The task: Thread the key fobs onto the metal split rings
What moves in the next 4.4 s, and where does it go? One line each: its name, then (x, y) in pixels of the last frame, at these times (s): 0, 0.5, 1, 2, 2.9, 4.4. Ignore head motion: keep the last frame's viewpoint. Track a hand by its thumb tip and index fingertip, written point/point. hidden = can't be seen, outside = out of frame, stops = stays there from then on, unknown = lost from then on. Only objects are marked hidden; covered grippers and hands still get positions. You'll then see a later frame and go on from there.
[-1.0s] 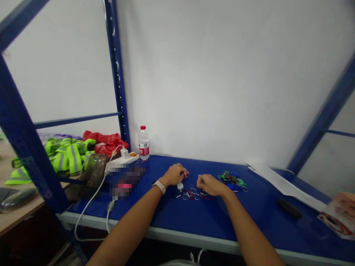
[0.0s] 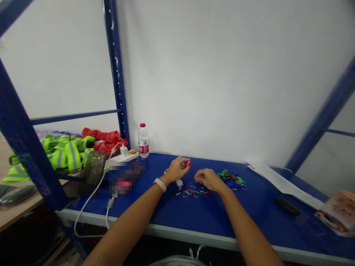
red oval key fob: (188, 164) (190, 164) (190, 169) (192, 175) (189, 170) hidden
red carabiner with split ring: (205, 194) (205, 194) (205, 194) (205, 194) (204, 193) (201, 184)
silver carabiner with split ring: (194, 183) (194, 177) (195, 170) (195, 170) (201, 175) (201, 175)
left hand: (190, 167)/(190, 160) (192, 168)/(192, 161) (195, 175)/(195, 167) (196, 172)/(194, 172) (190, 165)/(189, 167) (188, 171)/(189, 172)
right hand: (198, 179)/(196, 180) (198, 172)/(197, 173) (194, 169)/(193, 172) (195, 168)/(195, 171) (209, 197)/(211, 194) (204, 187)/(204, 184)

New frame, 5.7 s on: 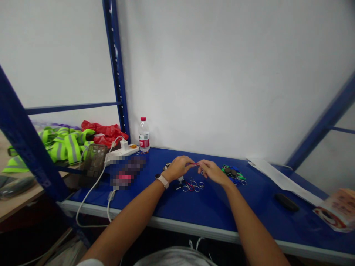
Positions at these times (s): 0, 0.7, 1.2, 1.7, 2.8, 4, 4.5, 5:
red oval key fob: (192, 165) (192, 165) hidden hidden (185, 167) (188, 167) stops
red carabiner with split ring: (198, 166) (198, 165) (198, 165) (197, 164) (201, 174) (201, 173) (201, 169) (199, 167)
left hand: (195, 166)/(197, 165) (195, 165)/(195, 165) (195, 167)/(199, 162) (193, 166)/(197, 163) (188, 170)/(185, 167) (189, 172)/(192, 168) stops
right hand: (199, 162)/(198, 169) (198, 165)/(198, 168) (199, 165)/(200, 169) (197, 166)/(199, 170) (202, 171)/(205, 177) (201, 175)/(202, 174) (201, 170)/(199, 170) (199, 169)/(200, 169)

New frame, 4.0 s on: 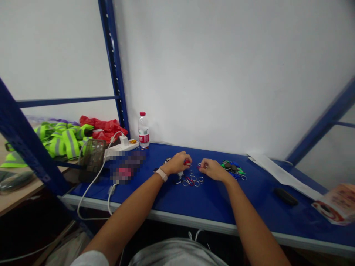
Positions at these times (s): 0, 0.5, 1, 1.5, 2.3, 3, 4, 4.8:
red carabiner with split ring: (200, 168) (201, 164) (199, 162) (198, 159) stops
left hand: (189, 167)/(191, 163) (189, 167)/(192, 163) (190, 166)/(192, 163) (197, 161)/(194, 160) (197, 159)/(194, 160) (196, 158)/(194, 158) (196, 156)/(194, 157) (197, 160)/(196, 159)
right hand: (201, 170)/(202, 169) (201, 166)/(199, 166) (199, 164)/(200, 164) (199, 161)/(201, 160) (194, 163)/(197, 163) (196, 159)/(194, 167) stops

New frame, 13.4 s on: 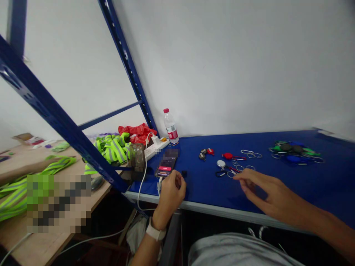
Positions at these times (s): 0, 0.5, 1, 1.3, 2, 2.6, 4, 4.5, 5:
left hand: (182, 179)/(182, 181) (184, 179)/(183, 182) (184, 179)/(184, 182) (184, 179)/(184, 182) (184, 180)/(184, 183) (184, 180)/(184, 182) (184, 180)/(184, 182) (183, 178)/(183, 181) (183, 178)/(185, 172)

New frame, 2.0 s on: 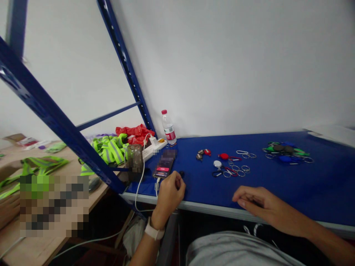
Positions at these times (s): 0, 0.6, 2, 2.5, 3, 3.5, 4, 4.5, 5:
left hand: (181, 180)/(182, 183) (181, 180)/(182, 183) (181, 180)/(182, 183) (180, 179)/(181, 181) (181, 178)/(182, 172) (185, 181)/(185, 186) stops

